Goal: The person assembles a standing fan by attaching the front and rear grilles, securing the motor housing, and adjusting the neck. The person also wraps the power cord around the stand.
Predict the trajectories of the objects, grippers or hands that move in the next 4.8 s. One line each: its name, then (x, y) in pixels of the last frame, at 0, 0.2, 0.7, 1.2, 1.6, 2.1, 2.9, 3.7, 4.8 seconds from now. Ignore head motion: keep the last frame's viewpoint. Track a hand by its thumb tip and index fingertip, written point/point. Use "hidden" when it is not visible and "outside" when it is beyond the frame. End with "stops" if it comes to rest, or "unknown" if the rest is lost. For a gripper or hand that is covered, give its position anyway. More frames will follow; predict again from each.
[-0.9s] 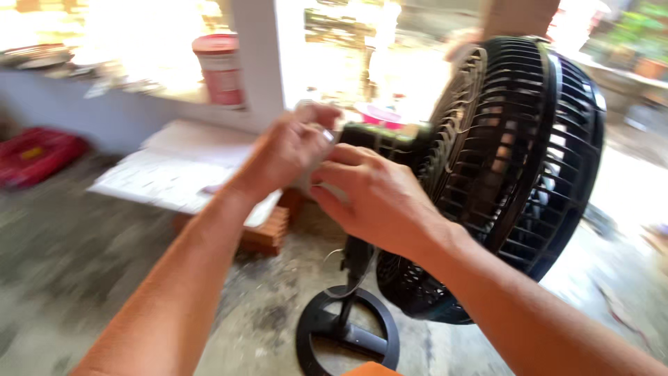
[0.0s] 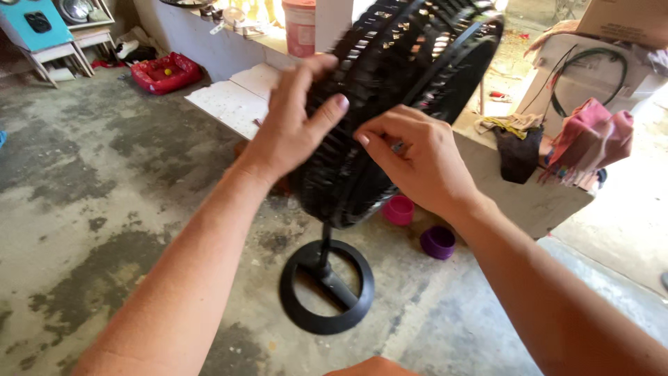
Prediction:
black standing fan: (386, 110) (374, 118) (377, 106) (365, 113) (355, 111) stops
left hand: (344, 102)/(331, 61) (362, 142)/(305, 54) (376, 158)/(312, 76) (375, 185)/(310, 185) (455, 209)/(416, 190) (602, 261)/(567, 235) outside outside outside
right hand: (367, 135)/(365, 126) (441, 101)/(453, 70) (478, 48)/(488, 17) (483, 90)/(497, 49) (496, 133)/(484, 130) (612, 222)/(596, 225) outside outside outside

